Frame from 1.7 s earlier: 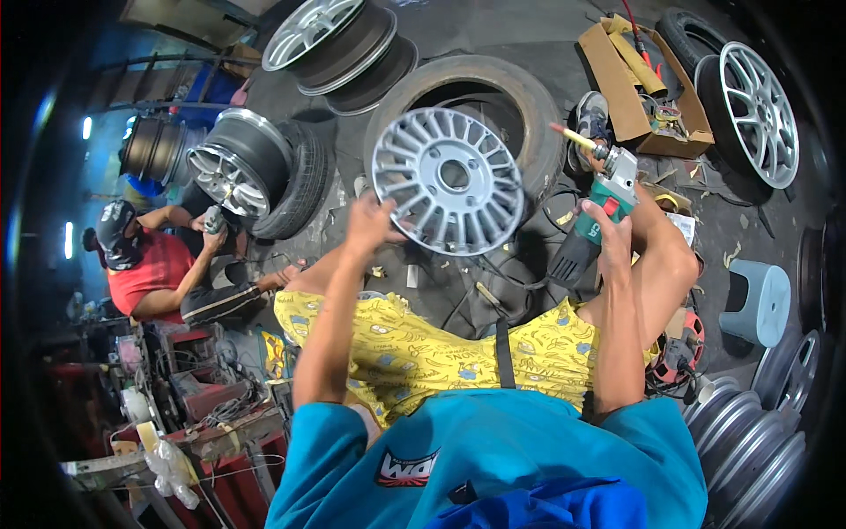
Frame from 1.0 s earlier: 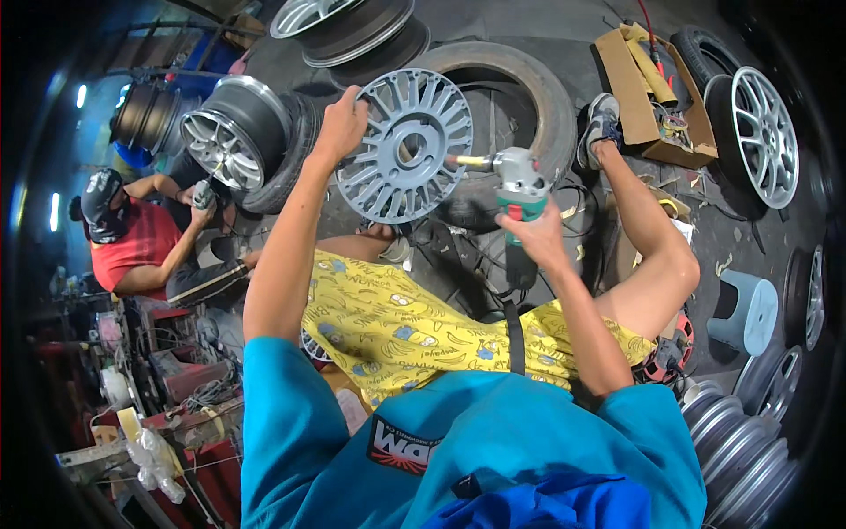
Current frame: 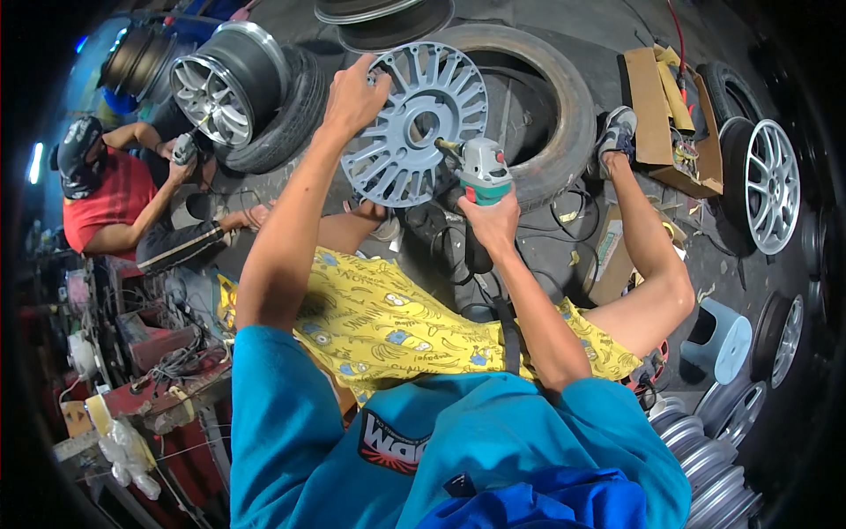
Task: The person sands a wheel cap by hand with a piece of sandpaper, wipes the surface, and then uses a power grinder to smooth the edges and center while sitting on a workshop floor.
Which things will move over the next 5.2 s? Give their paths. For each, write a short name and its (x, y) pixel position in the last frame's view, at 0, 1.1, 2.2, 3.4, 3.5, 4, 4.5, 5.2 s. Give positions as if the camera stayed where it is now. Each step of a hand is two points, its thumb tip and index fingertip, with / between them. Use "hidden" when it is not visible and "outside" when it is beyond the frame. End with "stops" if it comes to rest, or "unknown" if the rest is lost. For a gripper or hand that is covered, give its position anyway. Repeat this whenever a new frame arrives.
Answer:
green power grinder: (485, 193) (509, 198) (458, 162) (454, 159) (450, 158) (458, 156) (473, 201) (449, 200)
left hand: (385, 76)/(380, 64) (380, 75)/(375, 67) (381, 74)/(380, 63) (378, 73)/(376, 66) (380, 73)/(382, 62) (377, 76)/(374, 67) (346, 84)/(348, 78) (362, 80)/(356, 73)
right hand: (462, 194)/(494, 178) (486, 202)/(515, 180) (433, 172)/(467, 147) (430, 170)/(463, 146) (427, 168)/(460, 143) (434, 167)/(465, 143) (453, 211)/(478, 186) (430, 213)/(460, 185)

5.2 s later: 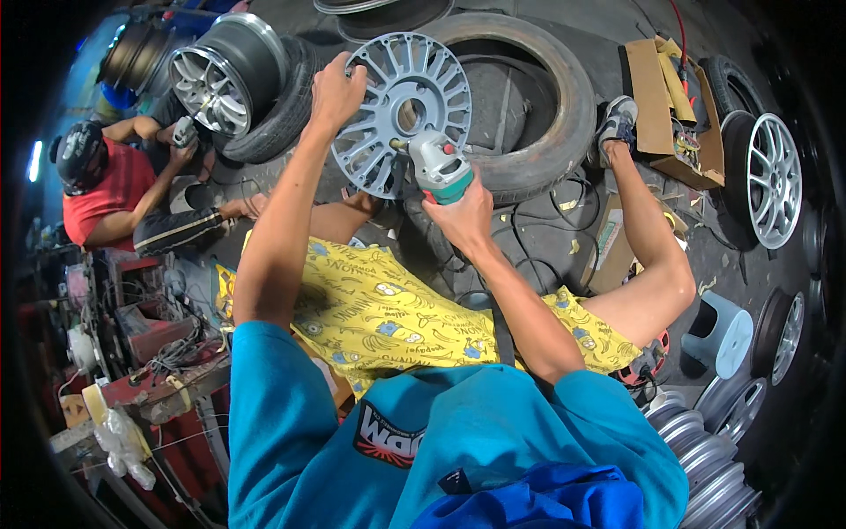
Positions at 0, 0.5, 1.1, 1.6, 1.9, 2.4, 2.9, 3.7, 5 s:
silver spoked wheel cap: (403, 115) (406, 114) (414, 112) (418, 113) (416, 114) (413, 113) (413, 113) (413, 113) (430, 148)
green power grinder: (447, 185) (448, 181) (522, 177) (499, 135) (497, 135) (508, 152) (513, 172) (488, 169) (575, 201)
left hand: (359, 66)/(354, 59) (363, 64)/(357, 56) (388, 58)/(376, 50) (397, 60)/(387, 47) (394, 61)/(385, 47) (386, 60)/(378, 47) (383, 60)/(375, 47) (385, 63)/(380, 48) (386, 185)/(396, 184)
right hand: (428, 198)/(458, 170) (431, 195)/(457, 168) (500, 179)/(519, 163) (474, 140)/(499, 122) (469, 139)/(495, 123) (483, 153)/(506, 135) (489, 176)/(513, 155) (465, 178)/(491, 159) (569, 183)/(578, 180)

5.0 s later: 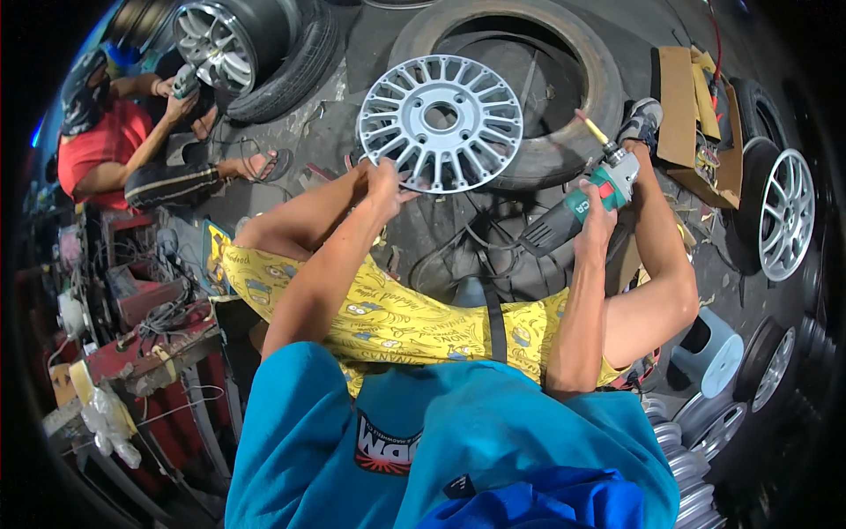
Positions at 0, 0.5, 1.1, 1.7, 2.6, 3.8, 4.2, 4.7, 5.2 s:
green power grinder: (588, 201) (585, 201) (588, 216) (605, 223) (584, 237) (569, 205) (567, 209) (547, 200) (547, 200)
left hand: (389, 158)/(400, 157) (410, 148)/(419, 179) (569, 262)/(559, 240) (579, 261)/(577, 257) (544, 272)/(534, 236) (536, 252)/(526, 228) (478, 244)/(483, 224) (477, 242)/(477, 241) (503, 250)/(502, 235)
right hand: (585, 181)/(595, 179) (578, 183)/(585, 181) (624, 196)/(601, 188) (620, 204)/(594, 195) (554, 220)/(555, 224) (558, 208)/(577, 222) (559, 216)/(573, 229) (494, 248)/(498, 242) (494, 234)/(496, 228)

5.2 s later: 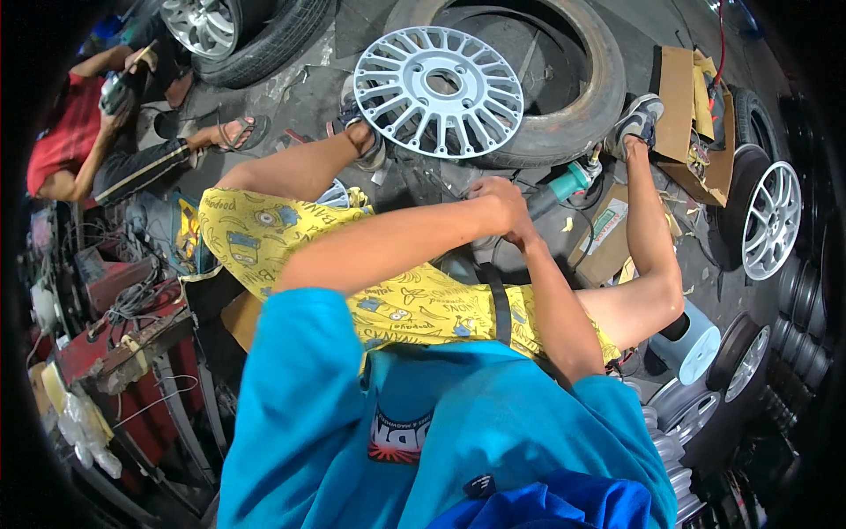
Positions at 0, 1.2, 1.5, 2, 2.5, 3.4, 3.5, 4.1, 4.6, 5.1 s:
silver spoked wheel cap: (440, 91) (457, 90) (458, 89) (457, 89) (460, 89) (453, 89) (455, 89) (454, 89) stops
flat sandpaper stick: hidden (433, 45) (417, 49) (410, 49) (548, 87) (431, 103) (424, 104) (440, 106) (432, 108) (415, 107)
left hand: (499, 227)/(497, 211) (404, 85)/(396, 93) (409, 87)/(402, 97) (404, 88)/(403, 96) (385, 87)/(384, 95) (388, 82)/(386, 94) (392, 85)/(389, 96) stops
right hand: (486, 210)/(488, 204) (408, 55)/(408, 60) (399, 59)/(407, 65) (397, 59)/(401, 60) (525, 82)/(514, 86) (411, 104)/(415, 104) (406, 106)/(407, 103) (417, 105)/(415, 107) (413, 105)/(411, 103) (398, 102)/(398, 97)

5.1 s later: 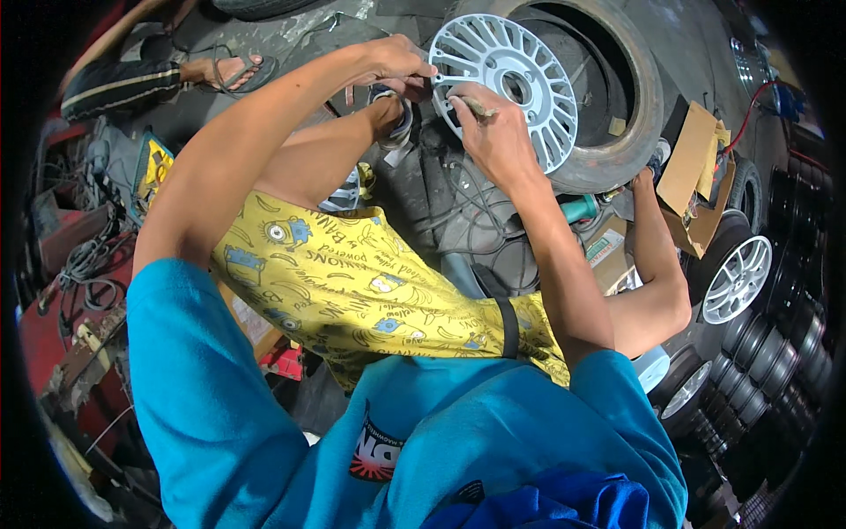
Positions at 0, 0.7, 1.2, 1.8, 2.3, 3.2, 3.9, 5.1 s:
silver spoked wheel cap: (505, 94) (507, 94) (504, 94) (502, 92) (505, 93) (507, 93) (505, 92) (526, 114)
flat sandpaper stick: (475, 107) (491, 105) (562, 144) (534, 160) (524, 164) (551, 159) (516, 144) (599, 181)
left hand: (439, 73)/(430, 82) (441, 71)/(431, 74) (432, 69)/(423, 77) (438, 61)/(422, 65) (435, 63)/(422, 70) (441, 66)/(425, 76) (437, 66)/(420, 76) (511, 167)/(506, 165)
right hand: (459, 97)/(457, 89) (468, 100)/(465, 98) (544, 130)/(529, 125) (511, 152)/(505, 148) (506, 151)/(502, 143) (531, 145)/(516, 148) (492, 132)/(488, 130) (588, 169)/(573, 163)

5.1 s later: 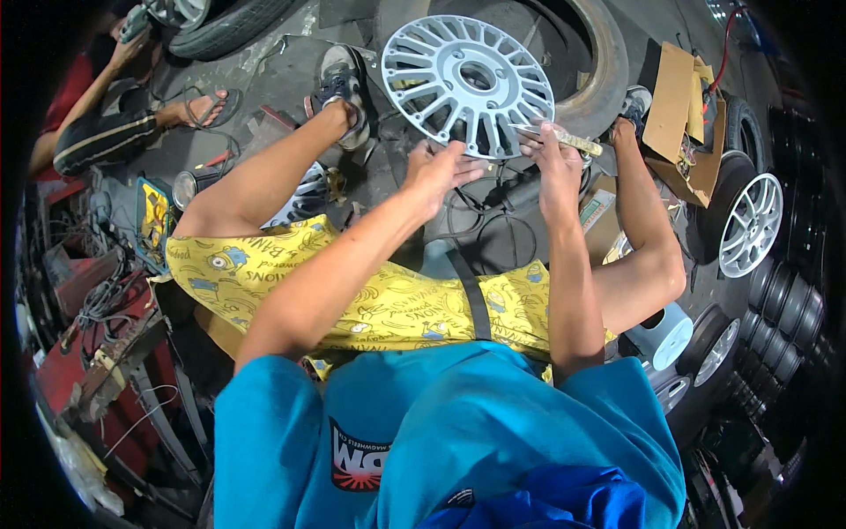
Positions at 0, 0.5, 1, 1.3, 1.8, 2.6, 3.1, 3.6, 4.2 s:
flat sandpaper stick: (563, 136) (532, 150) (541, 135) (530, 136) (522, 149) (550, 141) (546, 129) (503, 112) (491, 139)
left hand: (463, 141)/(463, 141) (404, 75)/(412, 93) (412, 76)/(420, 92) (413, 76)/(420, 91) (414, 78)/(420, 93) (417, 80)/(425, 94) stops
right hand: (547, 126)/(531, 123) (510, 145)/(506, 142) (513, 133)/(502, 137) (507, 135)/(500, 136) (501, 143)/(500, 137) (523, 134)/(512, 134) (519, 122)/(503, 129) (477, 123)/(481, 128) (471, 135)/(475, 132)

